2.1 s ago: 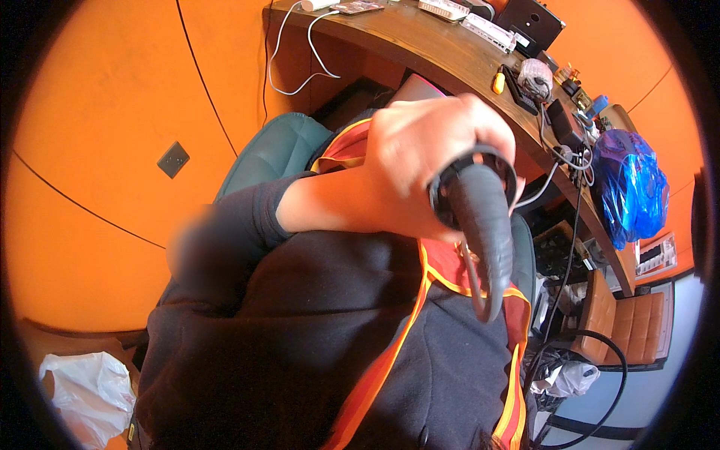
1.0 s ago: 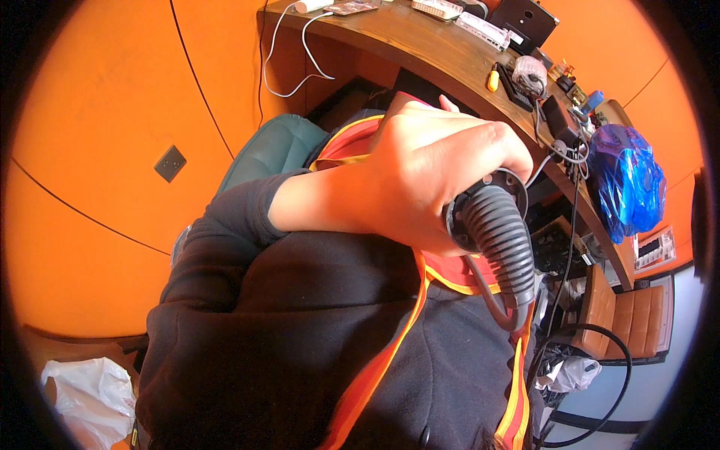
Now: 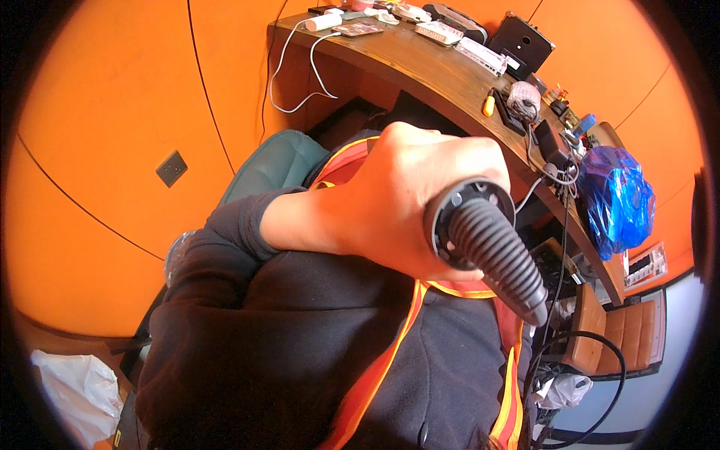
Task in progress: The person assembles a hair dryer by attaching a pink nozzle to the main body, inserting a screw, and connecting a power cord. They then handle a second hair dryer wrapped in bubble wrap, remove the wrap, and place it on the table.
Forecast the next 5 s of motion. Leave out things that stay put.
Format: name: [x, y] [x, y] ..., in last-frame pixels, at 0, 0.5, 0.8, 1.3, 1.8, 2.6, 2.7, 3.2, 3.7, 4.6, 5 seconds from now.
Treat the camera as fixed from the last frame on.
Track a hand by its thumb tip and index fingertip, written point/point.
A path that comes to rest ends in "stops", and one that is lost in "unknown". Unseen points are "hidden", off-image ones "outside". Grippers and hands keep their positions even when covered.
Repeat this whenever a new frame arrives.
grey hair dryer with pink ring: [459, 205] [459, 207] [460, 225] [467, 222] [455, 242] [469, 223] [460, 210] [459, 200] [448, 219] [448, 226] [448, 226]
left hand: [485, 253]/[488, 210] [496, 250]/[491, 204] [473, 276]/[480, 231] [482, 263]/[485, 225] [452, 293]/[468, 257] [486, 267]/[487, 221] [491, 263]/[490, 208] [495, 238]/[496, 182] [487, 266]/[488, 212] [489, 263]/[485, 222] [462, 289]/[478, 237]
right hand: [422, 134]/[395, 137] [421, 134]/[394, 139] [420, 133]/[393, 141] [417, 134]/[390, 144] [408, 135]/[385, 150] [429, 134]/[390, 146] [431, 135]/[391, 146] [431, 131]/[385, 145] [427, 131]/[374, 146] [431, 134]/[383, 141] [433, 138]/[388, 138]

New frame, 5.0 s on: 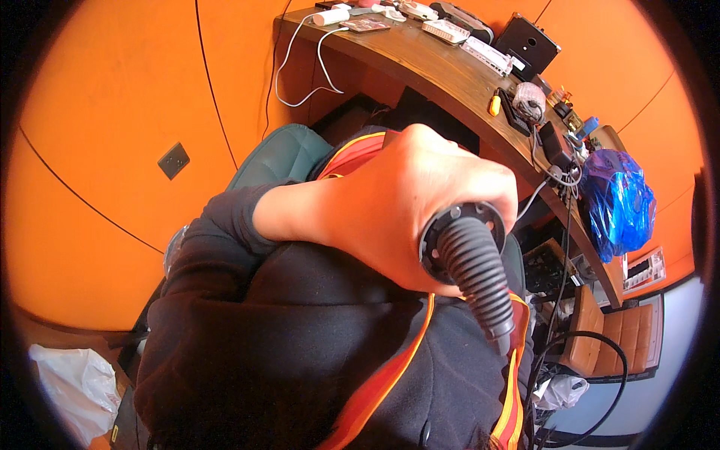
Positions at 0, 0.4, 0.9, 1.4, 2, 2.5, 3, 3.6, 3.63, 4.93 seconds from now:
grey hair dryer with pink ring: [456, 223] [453, 155] [510, 113] [511, 103] [503, 99] [512, 112] [512, 115] [430, 48] [429, 47] [438, 48]
left hand: [473, 285]/[492, 233] [471, 282]/[470, 273] [459, 313]/[451, 304] [482, 257]/[468, 244] [478, 80]/[516, 138] [508, 179]/[503, 164] [496, 186]/[499, 167] [429, 42]/[439, 53] [427, 38]/[437, 49] [441, 52]/[434, 58]
right hand: [440, 135]/[396, 134] [502, 90]/[458, 73] [580, 28]/outside [574, 27]/[529, 2] [593, 35]/[559, 9] [603, 45]/[569, 10] [606, 60]/[580, 20] [520, 70]/[512, 64] [533, 78]/[528, 73] [544, 121]/[534, 89]

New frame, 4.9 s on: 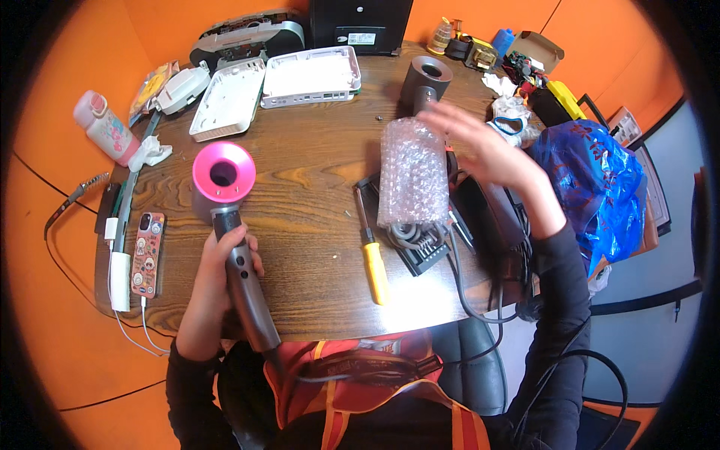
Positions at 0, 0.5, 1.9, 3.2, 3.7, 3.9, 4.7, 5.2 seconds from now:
grey hair dryer with pink ring: [233, 236] [245, 204] [254, 156] stops
dark hair dryer with bubble-wrapped cord: [416, 141] [415, 133] [458, 104] [452, 98] [445, 107] [441, 105] [431, 107] [447, 97]
left hand: [241, 226]/[241, 228] [260, 202]/[242, 195] [415, 160]/[439, 119] [438, 132]/[417, 103] [428, 131]/[410, 107] [423, 127]/[410, 103] [419, 129]/[402, 112] [426, 111]/[417, 92]
right hand: [460, 156]/[423, 117] [431, 112]/[412, 98] [462, 96]/[468, 83] [457, 96]/[456, 84] [469, 97]/[469, 82] [465, 93]/[464, 81] [462, 100]/[459, 84] [461, 105]/[462, 89]

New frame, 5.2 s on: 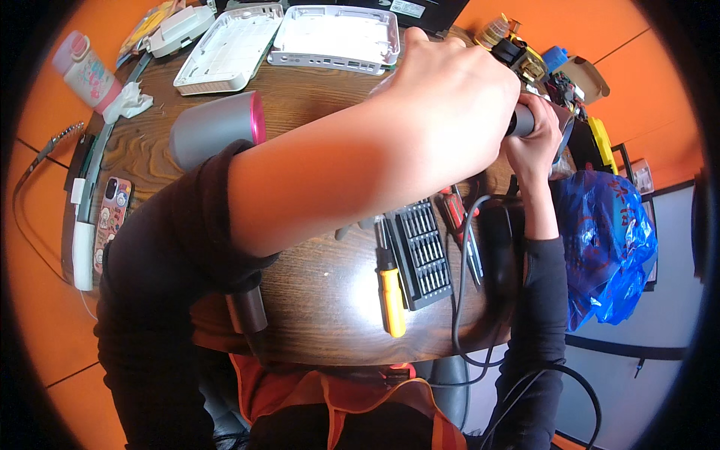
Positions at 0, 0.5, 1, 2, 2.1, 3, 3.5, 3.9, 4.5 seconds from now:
grey hair dryer with pink ring: [219, 141] [219, 141] [219, 141] [219, 141] [219, 141] [231, 197] [216, 186] [88, 228] [134, 212]
dark hair dryer with bubble-wrapped cord: [518, 119] [530, 120] [500, 123] [471, 116] [465, 134] [549, 101] [531, 117] [536, 130] [622, 151]
left hand: [481, 123]/[477, 96] [490, 149]/[487, 135] [474, 133]/[472, 104] [412, 160]/[427, 61] [417, 180]/[422, 93] [275, 262]/[212, 210] [239, 246]/[233, 225] [110, 316]/[114, 236] [147, 305]/[154, 225]
right hand: [508, 119]/[516, 103] [508, 114]/[521, 105] [506, 115]/[513, 99] [480, 120]/[492, 103] [482, 122]/[490, 105] [543, 121]/[547, 118] [546, 130]/[550, 126] [544, 118]/[547, 112] [572, 86]/[572, 76]

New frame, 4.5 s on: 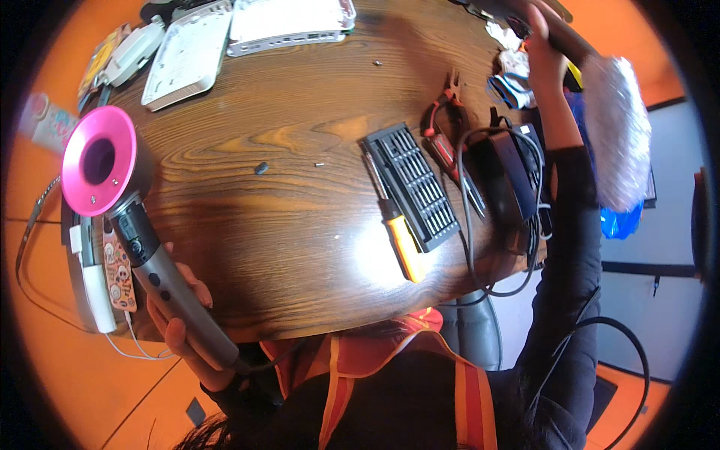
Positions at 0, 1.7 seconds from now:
dark hair dryer with bubble-wrapped cord: [594, 70] [446, 69]
left hand: [174, 321]/[159, 244] [174, 305]/[162, 234]

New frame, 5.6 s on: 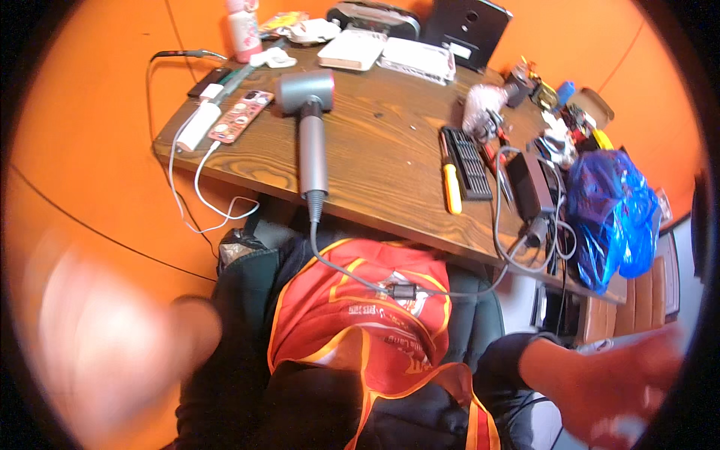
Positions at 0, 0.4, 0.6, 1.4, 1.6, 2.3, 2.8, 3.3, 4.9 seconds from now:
grey hair dryer with pink ring: [311, 126] [316, 122] [316, 126] [412, 340] [405, 364] [373, 370] [351, 350] [336, 356] [346, 377]
left hand: [270, 449]/[194, 331] [327, 118]/[317, 129] [333, 116]/[327, 125] [436, 430]/[486, 340] outside/[470, 380] [370, 445]/[408, 377] [300, 381]/[384, 338] [291, 411]/[338, 335] outside/[344, 374]

